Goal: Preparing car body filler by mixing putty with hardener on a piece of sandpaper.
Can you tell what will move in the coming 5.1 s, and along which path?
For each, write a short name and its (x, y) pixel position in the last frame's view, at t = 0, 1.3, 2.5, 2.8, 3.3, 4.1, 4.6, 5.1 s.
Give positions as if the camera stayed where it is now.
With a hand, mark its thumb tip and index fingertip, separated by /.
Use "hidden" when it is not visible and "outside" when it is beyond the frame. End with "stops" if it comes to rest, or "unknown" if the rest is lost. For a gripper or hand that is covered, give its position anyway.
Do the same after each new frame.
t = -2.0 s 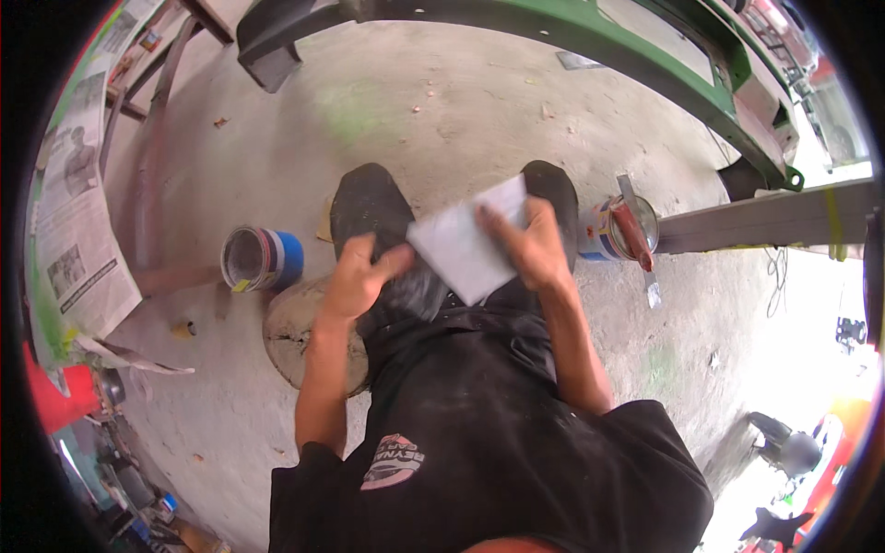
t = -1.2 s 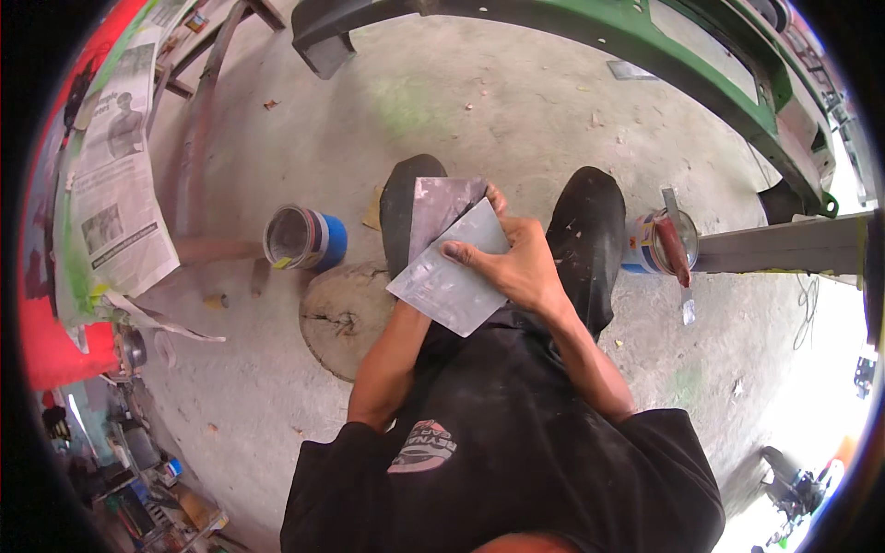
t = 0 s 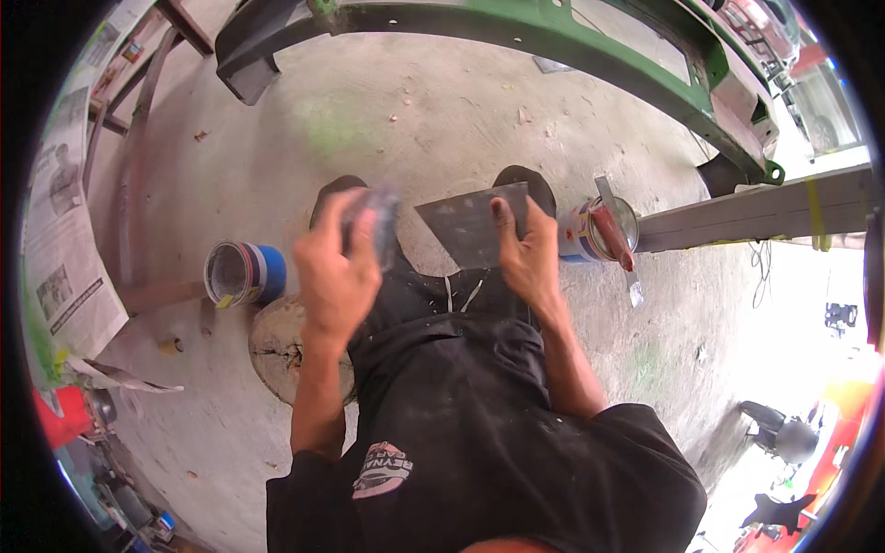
mottled gray square spreader sheet: (371, 228) (360, 238) (385, 226) (389, 233) (434, 248) (436, 257) (479, 229) (467, 239)
plain gray square spreader sheet: (474, 225) (494, 216) (400, 257) (347, 254) hidden hidden (365, 223) (370, 245)
left hand: (372, 212)/(369, 197) (330, 220)/(323, 204) (375, 268)/(380, 233) (362, 265)/(369, 228) (378, 260)/(397, 243) (404, 245)/(456, 253) (376, 227)/(372, 202) (340, 229)/(352, 206)
right hand: (494, 205)/(494, 209) (509, 202)/(503, 196) (426, 315)/(423, 305) (514, 253)/(511, 238) (459, 217)/(450, 207) (453, 219)/(453, 229) (517, 198)/(495, 202) (477, 210)/(470, 212)

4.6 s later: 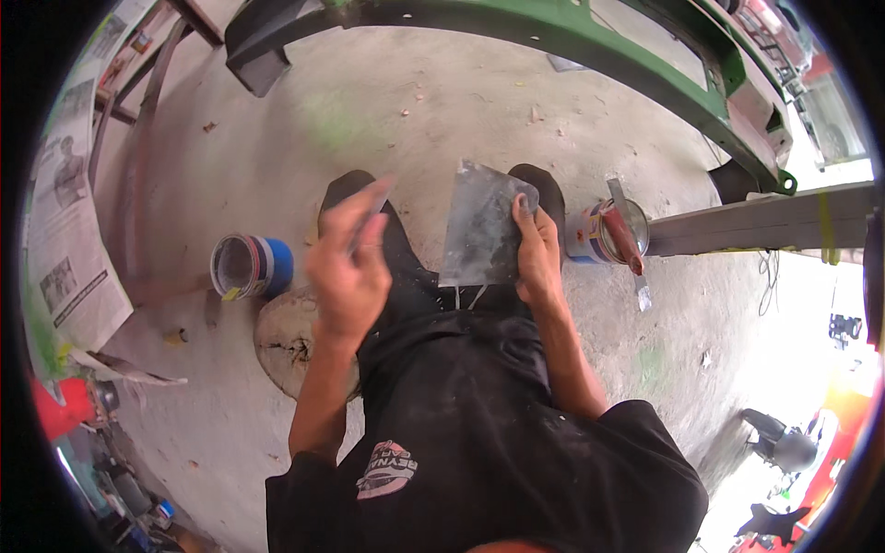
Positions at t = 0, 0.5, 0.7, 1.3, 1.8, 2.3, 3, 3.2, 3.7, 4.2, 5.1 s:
mottled gray square spreader sheet: (485, 227) (474, 237) (455, 253) (467, 248) (476, 221) (504, 188) (501, 176) (506, 187) (448, 216) (467, 226) (433, 304)
plain gray square spreader sheet: (371, 221) (375, 243) (377, 247) (367, 258) (362, 225) (338, 250) (449, 254) (397, 296) (404, 185) (451, 257) (426, 344)
left hand: (381, 225)/(378, 200) (345, 227)/(357, 203) (352, 223)/(364, 201) (349, 232)/(356, 214) (331, 231)/(343, 234) (322, 256)/(332, 254) (405, 244)/(414, 222) (373, 321)/(403, 289) (407, 218)/(404, 218) (336, 282)/(330, 278) (234, 282)/(235, 279)
right hand: (523, 196)/(501, 200) (483, 209)/(476, 210) (456, 224)/(449, 225) (471, 215)/(462, 222) (485, 195)/(481, 196) (518, 166)/(513, 168) (503, 175)/(479, 210) (524, 167)/(503, 171) (489, 204)/(453, 199) (474, 202)/(469, 212) (431, 286)/(440, 296)

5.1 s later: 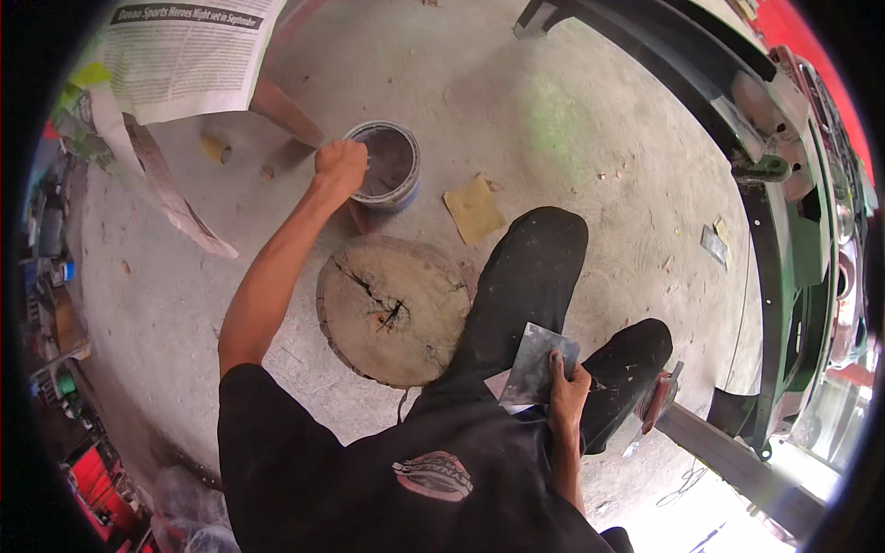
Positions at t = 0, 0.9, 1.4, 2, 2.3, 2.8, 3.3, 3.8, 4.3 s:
mottled gray square spreader sheet: (538, 366) (547, 365) (553, 360) (577, 327) (568, 302) (590, 320) (587, 329) stops
plain gray square spreader sheet: (506, 390) (511, 388) (518, 381) (542, 337) (532, 327) (554, 360) (550, 371) stops
long putty stick with yellow-taped handle: (362, 169) (366, 167) (371, 164) (326, 170) (350, 166) (523, 300) (551, 319) (574, 322) (596, 340)
left hand: (350, 165)/(351, 162) (363, 164)/(357, 156) (367, 166)/(358, 164) (298, 201)/(295, 208) (297, 224)/(298, 215) (464, 321)/(462, 290) (495, 315)/(506, 304) (512, 321)/(544, 305) (522, 341)/(559, 329)
right hand: (553, 355)/(545, 363) (568, 356)/(554, 362) (579, 352)/(562, 360) (610, 316)/(597, 344) (606, 294)/(589, 324) (630, 313)/(603, 336) (629, 322)/(604, 341) stops

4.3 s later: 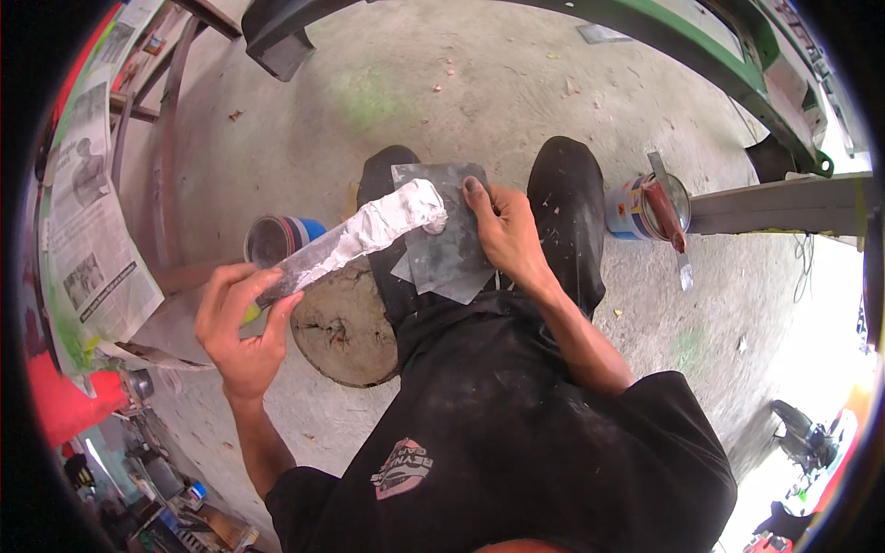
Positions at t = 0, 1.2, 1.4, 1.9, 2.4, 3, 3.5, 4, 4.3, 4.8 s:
mottled gray square spreader sheet: (441, 227) (452, 224) (444, 222) (504, 200) (494, 175) (497, 199) (491, 194) (490, 193) (492, 195) (517, 211)
plain gray square spreader sheet: (440, 288) (446, 284) (439, 285) (477, 232) (459, 213) (461, 233) (454, 226) (456, 227) (456, 228) (482, 238)
long putty stick with yellow-taped handle: (344, 245) (339, 233) (297, 235) (233, 280) (269, 257) stops
red Glasurit hardener tube: (285, 295) (285, 295) (285, 295) (285, 295) (285, 295) (276, 310) (269, 323) (232, 360) (231, 289) (300, 204)
left hand: (293, 295)/(272, 274) (297, 286)/(271, 273) (271, 289)/(252, 273) (238, 295)/(228, 294) (242, 306)/(242, 306) (305, 267)/(300, 263) (266, 316)/(263, 304) (247, 357)/(244, 332) (269, 304)/(272, 287) (336, 248)/(339, 227)
right hand: (469, 184)/(482, 216) (475, 181)/(486, 217) (473, 181)/(485, 216) (530, 162)/(516, 182) (515, 143)/(518, 177) (526, 165)/(519, 200) (521, 161)/(515, 197) (519, 162)/(512, 197) (518, 165)/(507, 192) (540, 185)/(525, 209)

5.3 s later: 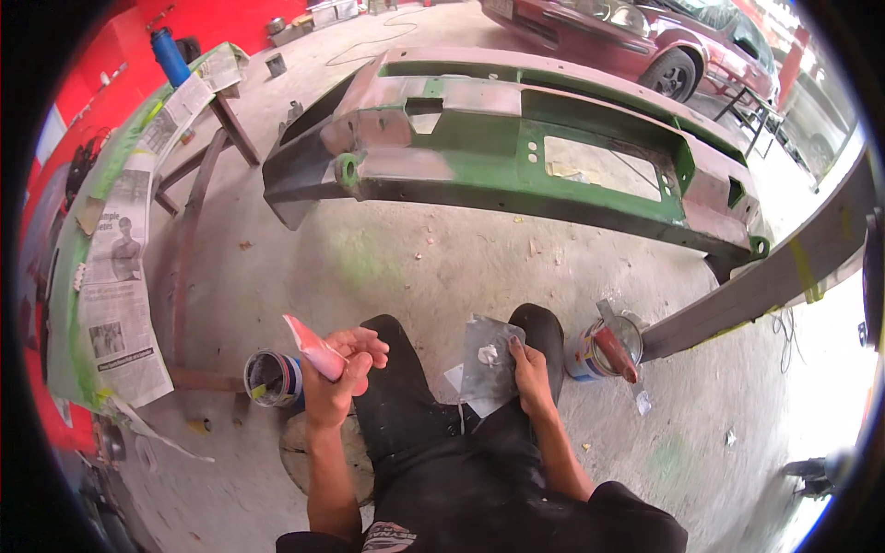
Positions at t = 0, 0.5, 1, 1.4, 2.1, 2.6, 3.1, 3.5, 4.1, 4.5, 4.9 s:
mottled gray square spreader sheet: (491, 359) (546, 361) (526, 351) (523, 327) (515, 318) (522, 320) (518, 306) (500, 312) (478, 310) (468, 301) (477, 301)
plain gray square spreader sheet: (460, 383) (523, 389) (503, 380) (499, 355) (479, 344) (483, 342) (476, 325) (457, 332) (435, 332) (430, 324) (439, 319)
red Glasurit hardener tube: (318, 351) (232, 196) (214, 136) (482, 132) (405, 110) (498, 129) (361, 97) (435, 283) (404, 281) (399, 275) (410, 275)
left hand: (364, 356)/(367, 338) (181, 229)/(266, 188) (186, 168)/(264, 161) (477, 107)/(480, 101) (425, 98)/(422, 84) (512, 115)/(498, 93) (304, 111)/(344, 107) (442, 307)/(433, 294) (411, 268)/(431, 272) (414, 269)/(420, 272) (427, 280)/(425, 279)
right hand: (513, 340)/(500, 357) (561, 343)/(548, 359) (550, 331)/(535, 347) (548, 311)/(533, 326) (541, 304)/(523, 318) (551, 303)/(531, 316) (552, 284)/(539, 317) (532, 288)/(520, 320) (508, 282)/(505, 320) (499, 281)/(497, 312) (507, 280)/(502, 312)

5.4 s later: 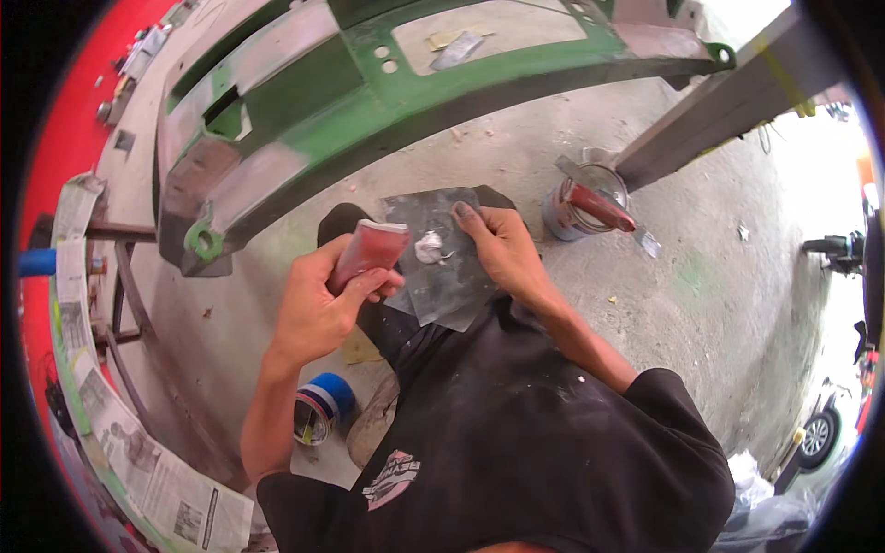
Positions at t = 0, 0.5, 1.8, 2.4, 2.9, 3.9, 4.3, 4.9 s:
red Glasurit hardener tube: (368, 257) (371, 258) (351, 262) (372, 257) (371, 249) (360, 255) (349, 257) (352, 262)
left hand: (383, 266)/(385, 258) (383, 270)/(382, 270) (369, 267)/(366, 238) (385, 282)/(391, 264) (388, 271)/(388, 275) (377, 270)/(380, 269) stops

